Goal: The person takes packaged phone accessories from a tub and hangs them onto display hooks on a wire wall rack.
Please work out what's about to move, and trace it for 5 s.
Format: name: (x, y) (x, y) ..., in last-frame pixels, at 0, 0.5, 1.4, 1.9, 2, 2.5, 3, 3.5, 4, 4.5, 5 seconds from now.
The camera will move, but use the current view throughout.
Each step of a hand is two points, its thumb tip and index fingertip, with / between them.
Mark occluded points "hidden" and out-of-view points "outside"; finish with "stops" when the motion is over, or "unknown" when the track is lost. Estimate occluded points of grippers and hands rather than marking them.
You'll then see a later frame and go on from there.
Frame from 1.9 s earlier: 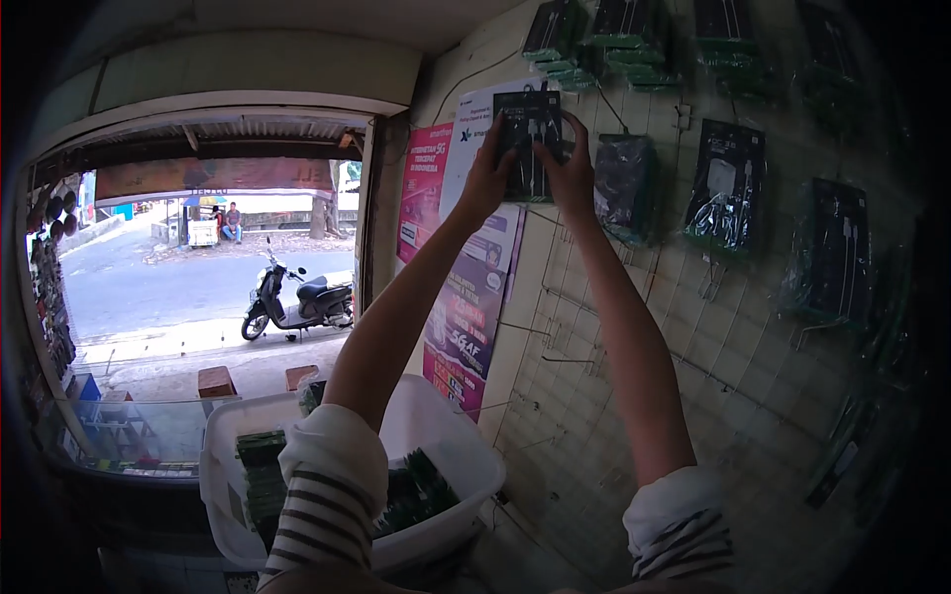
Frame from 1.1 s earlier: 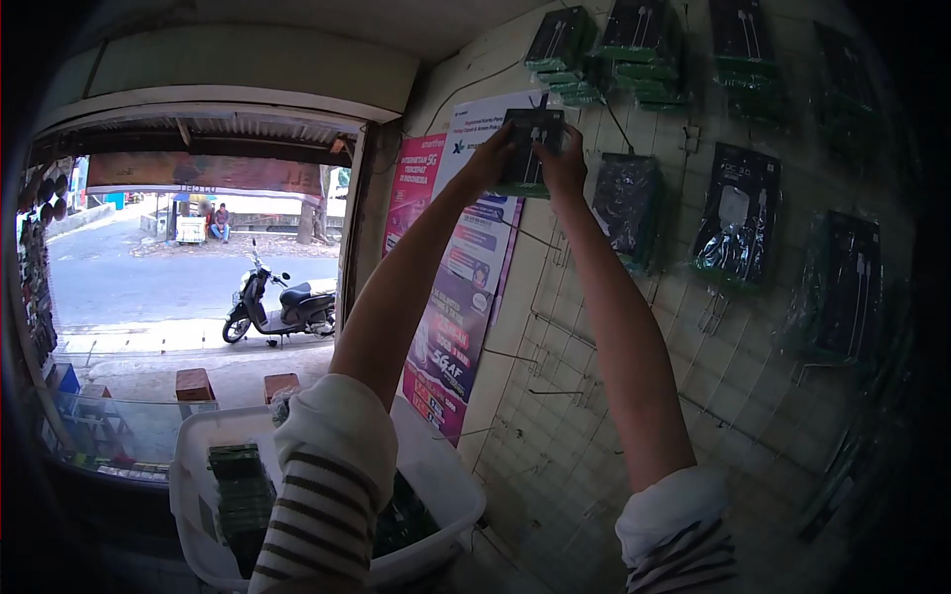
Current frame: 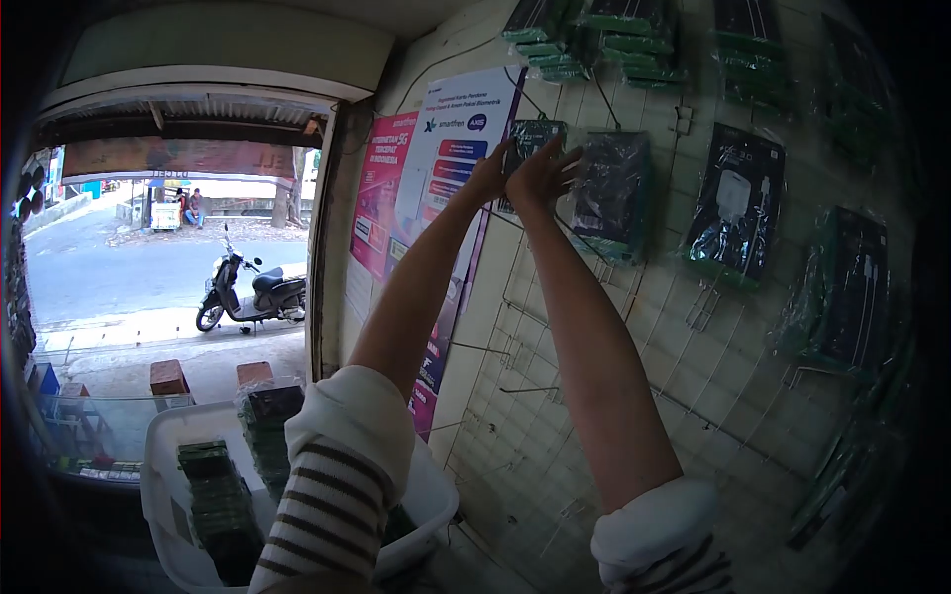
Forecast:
black and green boxed white cable: hidden hidden (277, 551) (323, 573) (329, 575) (339, 577) (284, 485) (356, 491) (429, 496) (445, 490) (459, 462)
left hand: (521, 182)/(511, 138) (518, 185)/(526, 149) (262, 425)/(259, 409) (297, 562)/(279, 555) (306, 574)/(287, 567) (316, 582)/(304, 580) (264, 489)/(241, 471) (358, 495)/(314, 460) (426, 484)/(397, 453) (440, 471)/(419, 439) (468, 448)/(442, 398)
right hand: (528, 160)/(568, 132) (533, 187)/(554, 145) (276, 449)/(267, 416) (320, 563)/(302, 537) (325, 568)/(306, 544) (338, 573)/(324, 555) (304, 494)/(306, 468) (382, 508)/(391, 470) (440, 461)/(430, 433) (451, 456)/(450, 441) (468, 403)/(473, 392)

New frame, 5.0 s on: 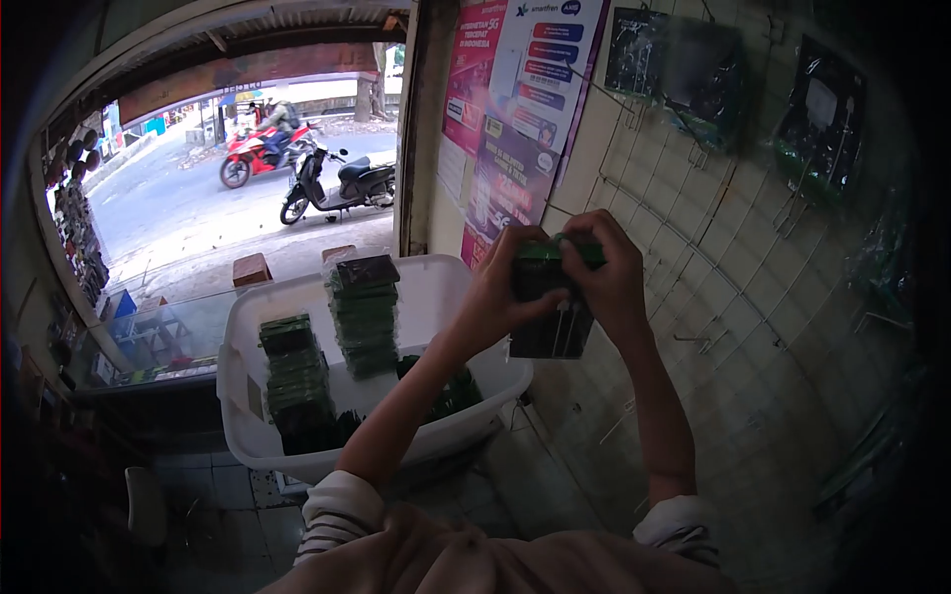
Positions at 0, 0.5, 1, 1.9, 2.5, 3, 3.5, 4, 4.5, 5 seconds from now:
black and green boxed white cable: (553, 300) (577, 91) outside (590, 2) (635, 47) (639, 62) (625, 59) (625, 59) hidden hidden
left hand: (561, 292)/(541, 237) (591, 69)/(550, 22) outside outside (637, 23)/(635, 11) (639, 71)/(635, 32) (617, 55)/(614, 12) (334, 173)/(332, 127) (341, 405)/(340, 395) (353, 297)/(330, 283)
right hand: (566, 244)/(572, 233) (587, 36)/(599, 14) outside outside (639, 14)/outside (652, 51)/(648, 30) (633, 42)/(634, 18) (436, 147)/(430, 103) (385, 387)/(385, 384) (391, 277)/(407, 265)

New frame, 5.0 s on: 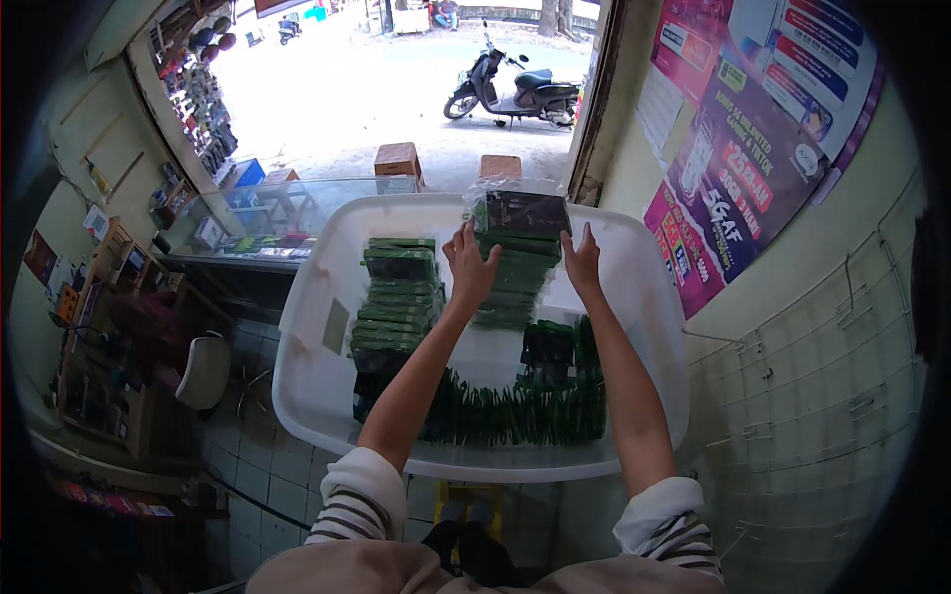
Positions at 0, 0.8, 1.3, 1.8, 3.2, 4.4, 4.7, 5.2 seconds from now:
black and green boxed blue cable: (523, 214) (557, 237) (695, 511) hidden hidden hidden hidden hidden
left hand: (497, 247)/(470, 218) (521, 257)/(486, 228) (657, 506)/(636, 460) outside unknown
right hand: (559, 232)/(584, 220) (602, 254)/(604, 238) (691, 524)/(711, 484) unknown

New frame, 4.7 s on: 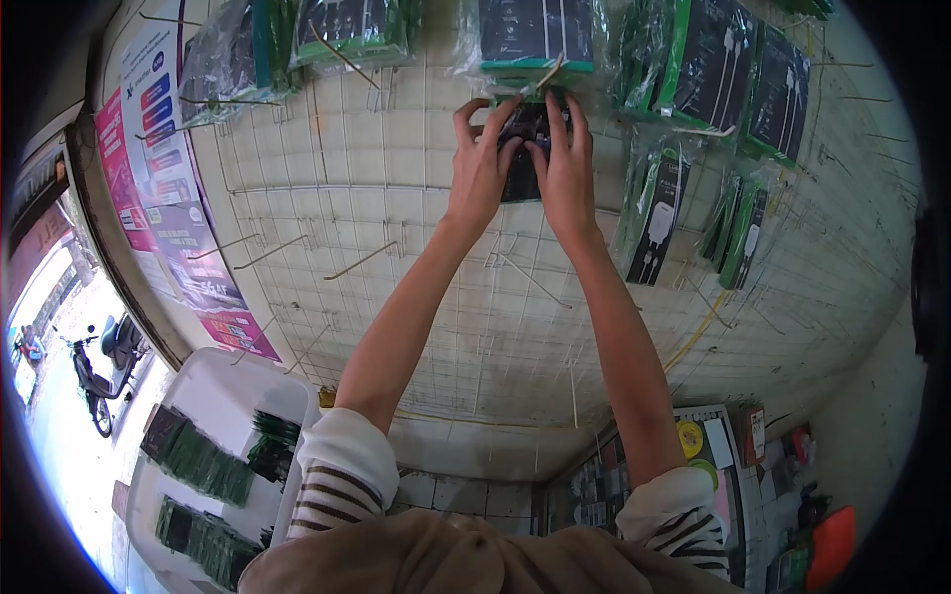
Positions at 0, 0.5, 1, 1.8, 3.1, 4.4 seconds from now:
black and green boxed blue cable: (523, 150) (532, 177) stops
black and green boxed blue cable: (163, 431) (163, 431) (163, 431) (163, 431) (183, 408) (558, 174)
left hand: (519, 140)/(514, 95) (435, 264)/(411, 221) outside (169, 505)/(163, 499) (166, 424)/(146, 428) (548, 71)/(530, 80)
right hand: (536, 142)/(553, 97) (559, 279)/(569, 235) (490, 527)/(486, 525) (179, 435)/(172, 430) (216, 389)/(222, 356) (582, 63)/(588, 65)

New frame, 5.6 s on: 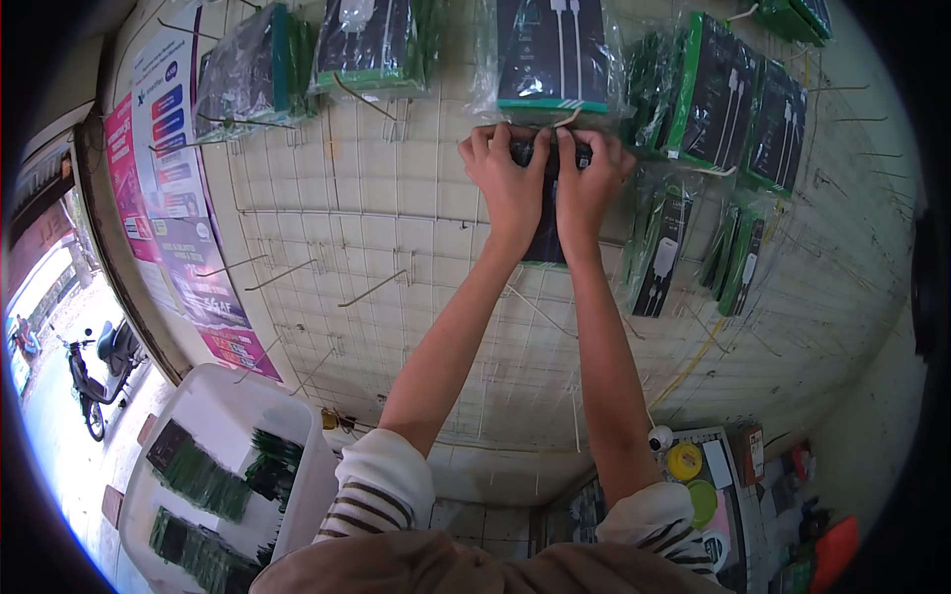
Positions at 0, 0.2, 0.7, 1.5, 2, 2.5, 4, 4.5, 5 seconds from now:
black and green boxed blue cable: (169, 444) (169, 444) (169, 444) (169, 444) (169, 444) (169, 444) (356, 386) (571, 242) (560, 211)
left hand: (545, 135)/(529, 138) (539, 142)/(521, 140) (516, 184)/(483, 151) outside outside (172, 483)/(159, 484) (326, 398)/(279, 356) (536, 199)/(555, 150) (530, 157)/(546, 112)
right hand: (561, 135)/(572, 140) (555, 137)/(564, 136) (571, 191)/(596, 163) (504, 548)/(502, 546) (326, 565)/(320, 565) (191, 442)/(191, 427) (341, 369)/(350, 312) (612, 166)/(619, 140) (594, 130)/(586, 108)

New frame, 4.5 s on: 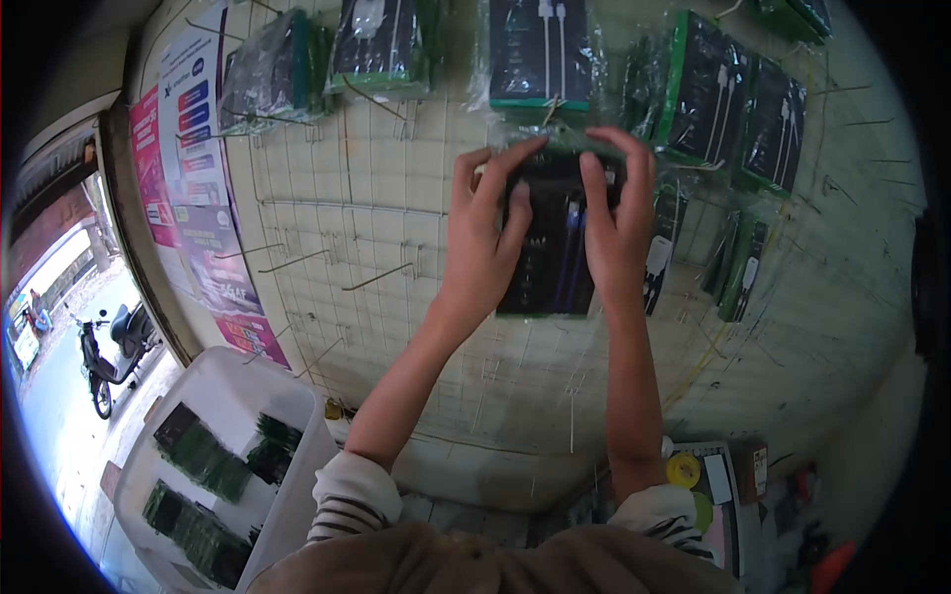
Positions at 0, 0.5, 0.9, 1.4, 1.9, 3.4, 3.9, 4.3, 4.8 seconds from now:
black and green boxed blue cable: (553, 230) (546, 203) (540, 196) (534, 205) stops
black and green boxed blue cable: (175, 426) (175, 426) (175, 426) (175, 426) (175, 426) (163, 411) (225, 384) (366, 379) (471, 360)
left hand: (517, 188)/(534, 142) (516, 151)/(531, 110) (527, 172)/(531, 129) (442, 308)/(429, 267) outside (165, 429)/(155, 445) (244, 409)/(206, 377) (366, 400)/(329, 370) (455, 347)/(434, 300)
right hand: (588, 157)/(597, 133) (576, 126)/(569, 105) (559, 157)/(560, 131) (532, 340)/(528, 313) (371, 541)/(360, 544) (193, 402)/(195, 396) (249, 364)/(238, 331) (379, 376)/(364, 344) (482, 362)/(489, 325)

